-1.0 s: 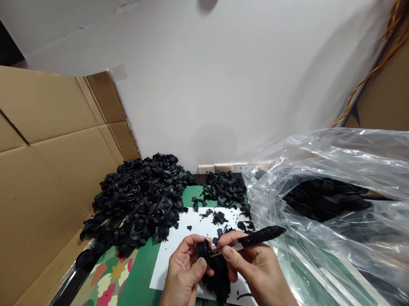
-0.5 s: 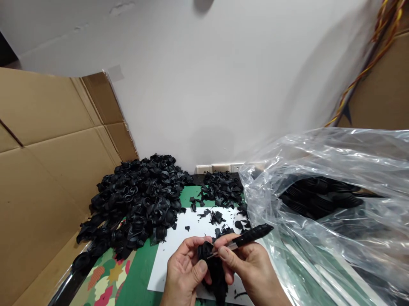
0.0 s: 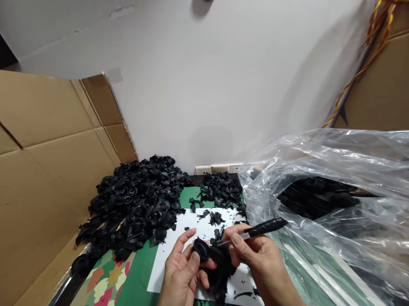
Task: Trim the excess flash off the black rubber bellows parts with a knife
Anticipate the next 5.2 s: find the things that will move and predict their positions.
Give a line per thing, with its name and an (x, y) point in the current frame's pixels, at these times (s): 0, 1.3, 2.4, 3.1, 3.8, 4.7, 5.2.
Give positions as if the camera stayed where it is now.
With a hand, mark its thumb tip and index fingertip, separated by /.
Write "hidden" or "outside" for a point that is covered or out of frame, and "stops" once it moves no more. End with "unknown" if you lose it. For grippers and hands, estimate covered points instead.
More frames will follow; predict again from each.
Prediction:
black-handled trimming knife: (257, 230) (247, 276) (255, 223) (253, 228) (248, 233) (249, 235) (251, 237)
black rubber bellows: (201, 250) (208, 258) (198, 256) (199, 255) (199, 255) (198, 251) (198, 244)
left hand: (201, 250)/(196, 232) (212, 259)/(202, 253) (198, 260)/(198, 239) (198, 263)/(200, 243) (200, 261)/(200, 246) (201, 259)/(201, 240) (201, 251)/(199, 234)
right hand: (228, 232)/(226, 239) (225, 249)/(218, 253) (226, 231)/(228, 232) (226, 234)/(226, 238) (222, 242)/(224, 245) (222, 244)/(224, 247) (224, 246)/(225, 249)

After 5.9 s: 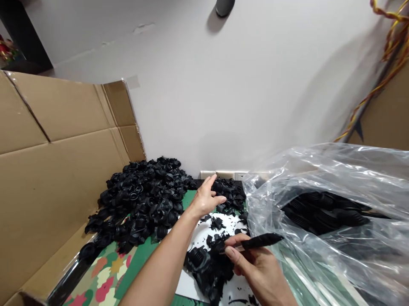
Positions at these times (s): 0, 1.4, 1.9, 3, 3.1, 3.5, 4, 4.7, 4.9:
black-handled trimming knife: (254, 243) (232, 242) (221, 233) (230, 218) (230, 222) (214, 241) (214, 245) (232, 190) (226, 217)
black rubber bellows: (197, 258) (209, 258) (215, 254) (187, 241) (189, 242) (196, 238) (203, 249) (196, 256) (193, 252)
ragged black rubber flash sheet: (214, 272) (218, 268) (221, 274) (212, 230) (214, 224) stops
right hand: (225, 244)/(227, 246) (219, 247)/(219, 250) (217, 242)/(219, 253) (221, 223)/(219, 220) (216, 226)/(215, 224) (205, 247)/(204, 243) (214, 245)/(216, 255) (224, 197)/(226, 207) (220, 219)/(217, 218)

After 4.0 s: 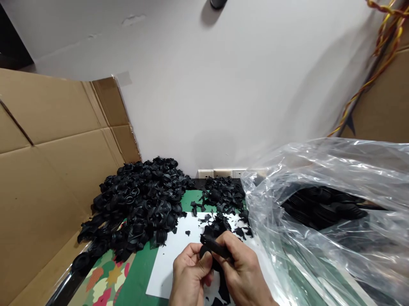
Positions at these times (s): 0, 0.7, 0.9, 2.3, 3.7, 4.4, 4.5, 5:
black-handled trimming knife: (217, 248) (232, 190) (228, 218) (210, 280) (216, 261) (241, 227) (233, 230) (248, 236)
black rubber bellows: (206, 253) (199, 262) (196, 258) (202, 262) (201, 251) (197, 258) (196, 257) (194, 256)
left hand: (212, 251)/(208, 254) (206, 270)/(202, 260) (195, 255)/(196, 248) (211, 257)/(202, 248) (200, 251)/(200, 241) (194, 253)/(198, 243) (193, 253)/(197, 242) (190, 250)/(196, 242)
right hand: (217, 249)/(220, 259) (225, 198)/(227, 207) (222, 220)/(218, 219) (215, 255)/(212, 267) (215, 262)/(211, 272) (229, 227)/(226, 239) (221, 231)/(221, 237) (230, 232)/(223, 245)

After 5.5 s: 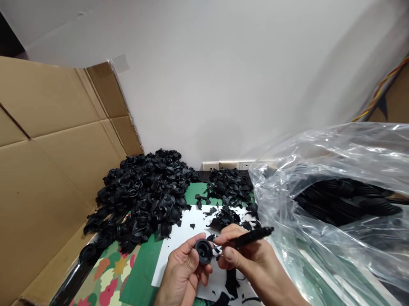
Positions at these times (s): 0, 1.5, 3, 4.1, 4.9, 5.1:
black-handled trimming knife: (246, 239) (255, 225) (225, 242) stops
left hand: (198, 248)/(203, 236) (196, 247)/(200, 234) (212, 261)/(205, 242) (208, 263)/(205, 242) (206, 261)/(204, 246) (206, 261)/(205, 247)
right hand: (223, 246)/(218, 242) (233, 225)/(228, 229) (210, 252)/(215, 262) (210, 247)/(218, 260) stops

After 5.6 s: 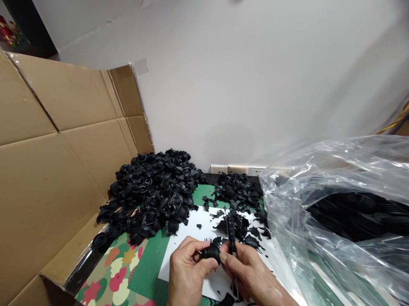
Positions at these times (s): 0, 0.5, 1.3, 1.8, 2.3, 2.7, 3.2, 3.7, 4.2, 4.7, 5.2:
black-handled trimming knife: (232, 241) (232, 242) (236, 241) (243, 241) (241, 237) (238, 237) (237, 237) (238, 236) (237, 236) (260, 239) (256, 239)
black rubber bellows: (212, 252) (211, 252) (201, 247) (214, 245) (215, 247) (213, 248) (215, 251) (213, 247) (209, 250) stops
left hand: (214, 261)/(215, 249) (213, 259)/(213, 248) (207, 240)/(206, 245) (202, 228)/(213, 251) (220, 259)/(217, 238) (218, 252)/(214, 238) (219, 261)/(222, 244) (220, 252)/(215, 240) (217, 248)/(212, 250) (216, 252)/(213, 252) (220, 253)/(215, 253)
right hand: (216, 247)/(224, 260) (214, 247)/(222, 260) (217, 253)/(220, 253) (220, 246)/(222, 255) (222, 243)/(227, 255) (220, 243)/(221, 256) (221, 241)/(225, 258) (221, 236)/(226, 256) (221, 236)/(227, 254) (232, 241)/(228, 240) (228, 240)/(226, 243)

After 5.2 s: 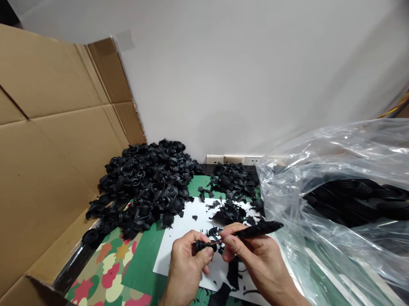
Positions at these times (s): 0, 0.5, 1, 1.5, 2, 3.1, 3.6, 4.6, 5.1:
black-handled trimming knife: (252, 231) (270, 224) (257, 239) (250, 250) (269, 224) (256, 233) (251, 238) (246, 243) (253, 219)
left hand: (215, 247)/(210, 246) (214, 250)/(210, 246) (212, 253)/(211, 246) (215, 254)/(214, 251) (215, 254)/(211, 249) (206, 246)/(205, 241) (206, 250)/(207, 243) (209, 252)/(214, 247) (210, 258)/(213, 244)
right hand: (224, 234)/(221, 237) (240, 221)/(237, 226) (228, 243)/(225, 241) (224, 252)/(220, 260) (240, 225)/(237, 224) (230, 237)/(228, 236) (226, 239)/(222, 239) (217, 249)/(214, 251) (229, 220)/(227, 221)

